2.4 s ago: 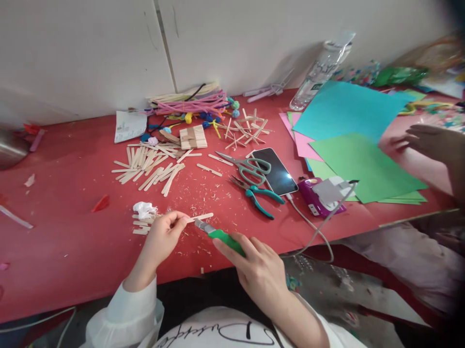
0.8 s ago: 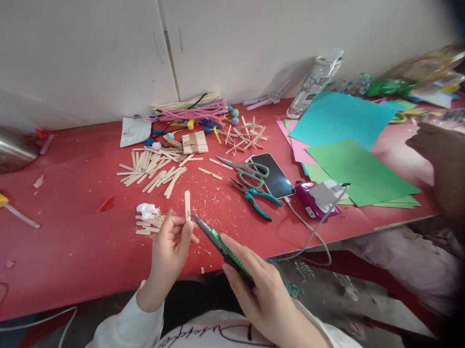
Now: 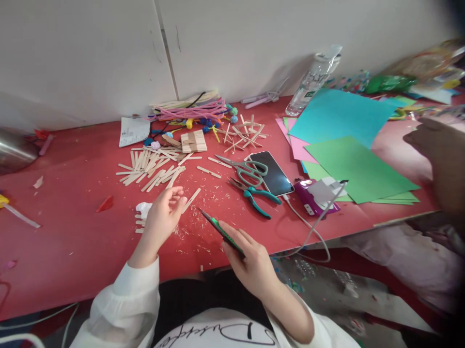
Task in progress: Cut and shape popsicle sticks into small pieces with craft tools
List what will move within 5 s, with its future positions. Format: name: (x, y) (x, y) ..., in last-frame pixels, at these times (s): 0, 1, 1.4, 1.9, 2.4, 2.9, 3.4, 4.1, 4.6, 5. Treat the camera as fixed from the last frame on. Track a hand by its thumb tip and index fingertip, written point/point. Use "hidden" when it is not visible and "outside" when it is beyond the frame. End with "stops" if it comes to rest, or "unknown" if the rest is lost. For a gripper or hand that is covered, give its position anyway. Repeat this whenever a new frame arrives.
green and black utility knife: (222, 232) (222, 231) (215, 227) (211, 224) (215, 224) (212, 224) stops
left hand: (185, 195)/(183, 189) (191, 189)/(192, 194) (189, 190)/(191, 194) (188, 188)/(188, 190) stops
right hand: (228, 243)/(218, 223) (228, 242)/(220, 221) (222, 240)/(213, 219) (219, 238)/(211, 218) (222, 236)/(214, 216) (220, 236)/(211, 216) (218, 238)/(211, 218) (218, 238)/(209, 218) (219, 242)/(206, 218) (223, 239)/(208, 221)

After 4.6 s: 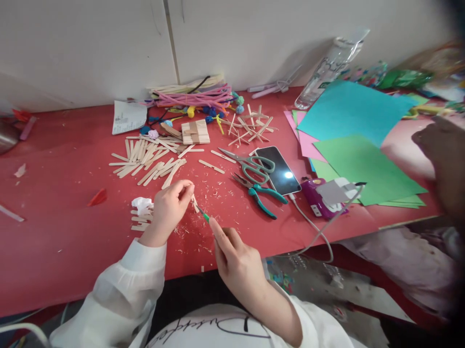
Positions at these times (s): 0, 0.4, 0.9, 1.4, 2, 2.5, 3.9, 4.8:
green and black utility knife: (209, 222) (211, 224) (218, 222) (219, 222) (221, 223) (219, 225) (210, 222) (229, 216)
notched wooden popsicle stick: (194, 201) (193, 201) (190, 200) (192, 200) (192, 197) (192, 200) (194, 202) (203, 184)
left hand: (192, 186)/(192, 189) (189, 185)/(190, 187) (188, 185)/(191, 186) (188, 184)/(190, 188) (186, 183)/(187, 186) (185, 182)/(186, 187) (194, 189)/(195, 191) (199, 192)/(203, 190)
right hand: (222, 244)/(209, 218) (227, 241)/(211, 221) (225, 234)/(217, 214) (223, 233)/(216, 215) (225, 234)/(219, 215) (226, 235)/(216, 215) (224, 244)/(211, 224) (228, 227)/(226, 207)

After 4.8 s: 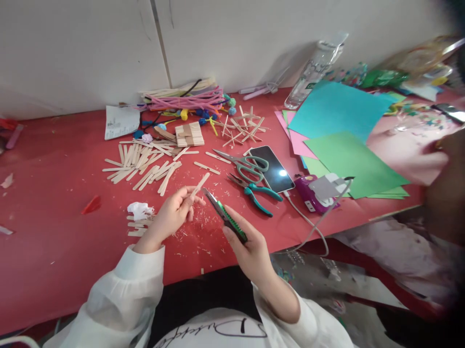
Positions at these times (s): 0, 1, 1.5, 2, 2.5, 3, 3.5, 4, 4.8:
green and black utility knife: (227, 217) (224, 216) (221, 217) (221, 217) (219, 218) (222, 217) (222, 212) (219, 214) (238, 144)
notched wooden popsicle stick: (199, 187) (196, 185) (198, 181) (199, 183) (200, 187) (197, 188) (198, 183) (200, 184) (180, 156)
left hand: (195, 194)/(199, 192) (193, 193)/(194, 202) (194, 194)/(196, 203) (193, 196)/(195, 202) (192, 197)/(194, 206) (190, 197)/(191, 208) (194, 194)/(194, 204) (191, 196)/(194, 202) (178, 162)/(184, 169)
right hand: (226, 228)/(223, 208) (227, 229)/(220, 209) (225, 231)/(220, 209) (226, 231)/(219, 210) (223, 229)/(218, 209) (227, 228)/(220, 209) (224, 223)/(219, 206) (219, 222)/(216, 207) (233, 160)/(233, 154)

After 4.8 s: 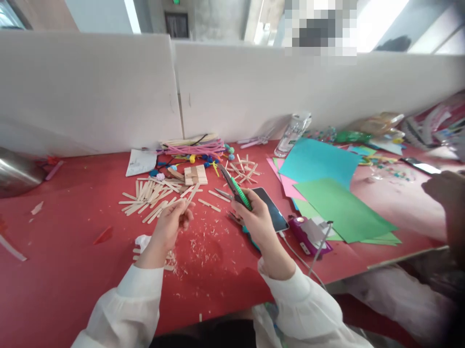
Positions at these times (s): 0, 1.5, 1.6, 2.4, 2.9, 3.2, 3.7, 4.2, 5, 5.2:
green and black utility knife: (237, 189) (208, 215) (208, 215) (207, 216) (207, 216) (207, 215) (207, 215) stops
notched wooden popsicle stick: (191, 196) (181, 195) stops
left hand: (189, 202)/(193, 207) (185, 203)/(183, 208) stops
right hand: (233, 202)/(233, 196) (213, 222)/(204, 211) (213, 220)/(204, 208) (213, 223)/(203, 208) stops

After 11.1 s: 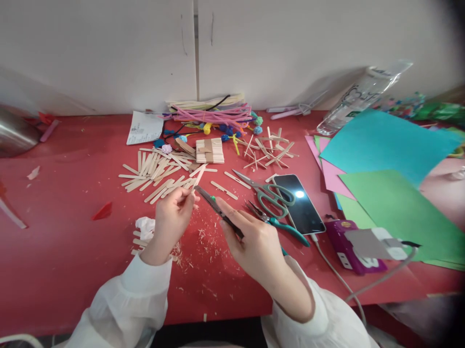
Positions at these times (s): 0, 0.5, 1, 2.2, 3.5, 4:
green and black utility knife: (219, 211) (238, 201) (226, 207) (220, 208) (223, 207) (224, 209)
left hand: (194, 194)/(195, 200) (191, 195)/(191, 199) (193, 193)/(193, 200) (193, 191)/(193, 196) (194, 192)/(192, 198) (184, 188)/(188, 190)
right hand: (228, 221)/(218, 201) (242, 212)/(233, 190) (231, 218)/(222, 197) (224, 218)/(215, 199) (231, 217)/(222, 196) (232, 216)/(217, 199)

